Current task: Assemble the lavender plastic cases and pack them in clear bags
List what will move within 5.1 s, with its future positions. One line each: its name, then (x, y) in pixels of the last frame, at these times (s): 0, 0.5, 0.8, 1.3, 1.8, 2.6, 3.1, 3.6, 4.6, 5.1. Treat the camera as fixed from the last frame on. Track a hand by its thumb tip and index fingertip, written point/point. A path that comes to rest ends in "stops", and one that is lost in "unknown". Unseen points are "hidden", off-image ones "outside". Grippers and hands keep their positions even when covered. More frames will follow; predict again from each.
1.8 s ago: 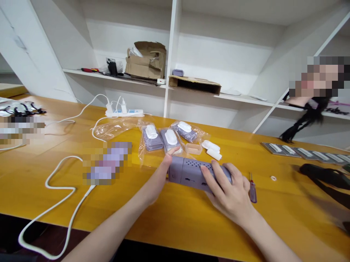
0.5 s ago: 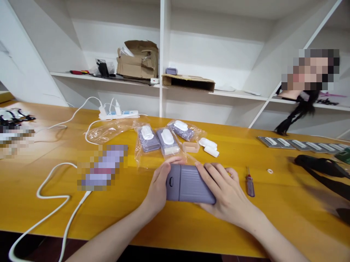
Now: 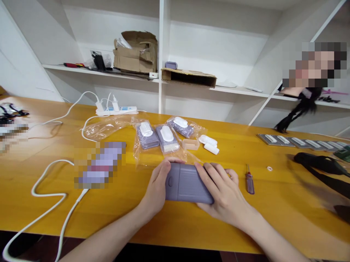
lavender plastic case: (194, 183) (195, 187) (186, 221) (186, 218) (194, 197) (194, 193) (192, 203) (187, 204) (190, 207) (188, 201)
white ribbed roller: (212, 148) (212, 148) (212, 148) (212, 148) (214, 152) (237, 192) (221, 171) (219, 177) (218, 182) (211, 174)
left hand: (170, 160)/(183, 163) (187, 170)/(186, 173) (198, 211)/(204, 194) (197, 209)/(202, 203) (195, 205)/(197, 174) (186, 203)/(196, 180) (194, 206)/(198, 172) (194, 203)/(199, 171) (194, 204)/(204, 176) (193, 197)/(199, 167)
right hand: (198, 193)/(197, 165) (208, 192)/(194, 167) (209, 240)/(183, 191) (216, 149)/(214, 145) (219, 155)/(210, 145) (244, 202)/(242, 181) (222, 178)/(219, 153) (221, 179)/(213, 157) (221, 190)/(211, 168) (210, 181)/(200, 162)

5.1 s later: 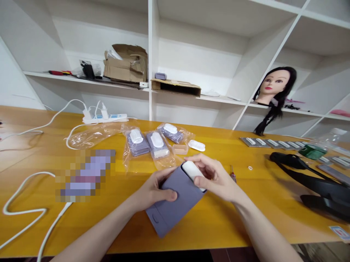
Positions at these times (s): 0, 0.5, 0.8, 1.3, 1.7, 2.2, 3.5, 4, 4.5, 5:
lavender plastic case: (175, 200) (180, 196) (181, 196) (181, 187) (179, 185) (168, 187) (158, 182) (156, 182) (160, 185) (163, 193)
white ribbed roller: (194, 173) (193, 180) (194, 180) (193, 169) (190, 162) (175, 151) (157, 138) (155, 140) (156, 143) (158, 151)
white oval brush: (196, 146) (196, 146) (196, 146) (196, 146) (196, 146) (195, 144) (173, 174) (173, 175) (176, 177) (176, 178)
left hand: (178, 195)/(185, 169) (181, 204)/(185, 169) (180, 204)/(185, 169) (182, 192)/(181, 160) (182, 185)/(178, 159) (171, 169)/(172, 166) (159, 159)/(174, 163) (154, 159)/(171, 164) (157, 165)/(171, 169) (159, 180)/(169, 178)
right hand: (192, 179)/(184, 163) (202, 186)/(187, 164) (202, 184)/(188, 163) (198, 169)/(184, 157) (197, 161)/(184, 149) (197, 146)/(199, 142) (166, 177)/(172, 151) (165, 179)/(171, 155) (170, 179)/(173, 157) (174, 174)/(172, 159)

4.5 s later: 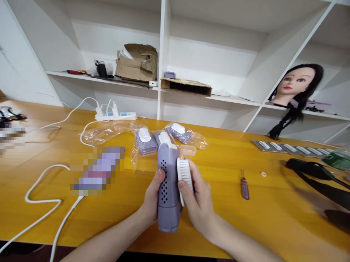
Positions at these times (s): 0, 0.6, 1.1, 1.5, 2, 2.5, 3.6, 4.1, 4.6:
lavender plastic case: (169, 187) (172, 196) (164, 178) (170, 181) (171, 182) (184, 207) (182, 195) (181, 199) (181, 194)
white ribbed roller: (166, 143) (167, 152) hidden hidden hidden (203, 166) (192, 155) (192, 159) (187, 158)
white oval brush: (185, 180) (184, 181) (171, 165) (177, 170) (172, 167) (188, 199) (187, 190) (186, 192) (185, 185)
clear plastic cap: (188, 150) (188, 150) (188, 150) (191, 155) (202, 151) (204, 151) (193, 153) (193, 157) (187, 157)
left hand: (167, 167)/(181, 172) (169, 182)/(178, 181) (156, 157)/(171, 157) (163, 162)/(175, 163) (166, 161)/(179, 163) (185, 188)/(194, 180) (184, 181)/(186, 170) (183, 180)/(186, 171) (180, 172)/(177, 158)
right hand: (179, 182)/(183, 159) (184, 177)/(182, 162) unknown

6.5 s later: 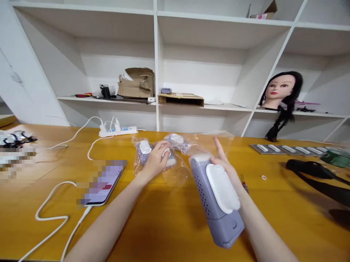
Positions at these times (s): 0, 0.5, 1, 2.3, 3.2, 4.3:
lavender plastic case: (215, 200) (212, 207) hidden (217, 217) (203, 215) (201, 193)
white ribbed roller: (202, 158) (194, 170) hidden (193, 178) (182, 174) (194, 160)
white oval brush: (223, 188) (211, 202) hidden (206, 215) (203, 208) (200, 189)
clear plastic cap: (201, 156) (194, 168) hidden (193, 177) (181, 173) (194, 159)
clear plastic bag: (200, 143) (198, 144) hidden (167, 153) (165, 154) (182, 143)
left hand: (168, 151)/(172, 147) (175, 162)/(182, 150) (178, 174)/(178, 171) (157, 142)/(166, 144) (161, 147)/(169, 143) (184, 164)/(186, 157)
right hand: (211, 156)/(211, 139) (201, 166)/(200, 145) unknown

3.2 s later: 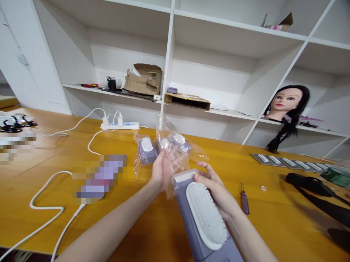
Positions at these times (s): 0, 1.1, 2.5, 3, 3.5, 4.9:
lavender plastic case: (205, 222) (203, 199) (188, 195) (185, 198) (191, 197) (184, 185)
white ribbed roller: (185, 177) (198, 164) (196, 163) hidden hidden hidden
white oval brush: (206, 215) (202, 194) (185, 184) (185, 185) (194, 183) (188, 173)
clear plastic cap: (185, 175) (198, 163) (196, 163) hidden hidden hidden
clear plastic bag: (171, 154) (189, 145) (191, 157) (194, 157) (197, 156) (204, 158)
left hand: (166, 147)/(173, 143) (188, 167)/(190, 160) (187, 166)/(198, 175) (188, 168)/(198, 181) (189, 177)/(191, 168) (184, 171)/(190, 171)
right hand: (194, 174)/(198, 165) (203, 164)/(206, 153) (203, 170)/(198, 167) (204, 172)/(202, 173) (205, 166)/(206, 170) (206, 178)/(201, 180)

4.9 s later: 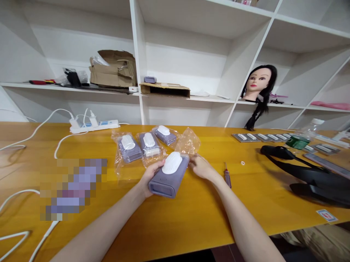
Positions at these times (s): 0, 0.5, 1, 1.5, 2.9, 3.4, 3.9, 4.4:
lavender plastic case: (170, 175) (167, 172) (171, 183) (167, 188) (171, 181) (172, 180) (180, 167) (186, 169)
white oval brush: (172, 163) (167, 159) (176, 170) (173, 177) (178, 172) (178, 170) (181, 156) (188, 160)
clear plastic bag: (188, 146) (186, 143) (183, 144) (182, 144) (182, 145) (184, 143) (190, 142) (194, 141)
left hand: (167, 161)/(175, 160) (160, 152)/(172, 154) (174, 164)/(169, 155) (176, 181)/(167, 154) (174, 176)/(174, 162) (172, 181)/(172, 161) (175, 166)/(178, 165) (186, 193)/(178, 153)
right hand: (192, 164)/(188, 167) (190, 167)/(189, 167) (190, 166)/(189, 164) (187, 162)/(180, 163) (188, 161)/(190, 164) (184, 161)/(187, 169) (203, 142)/(194, 147) (193, 147)/(191, 150)

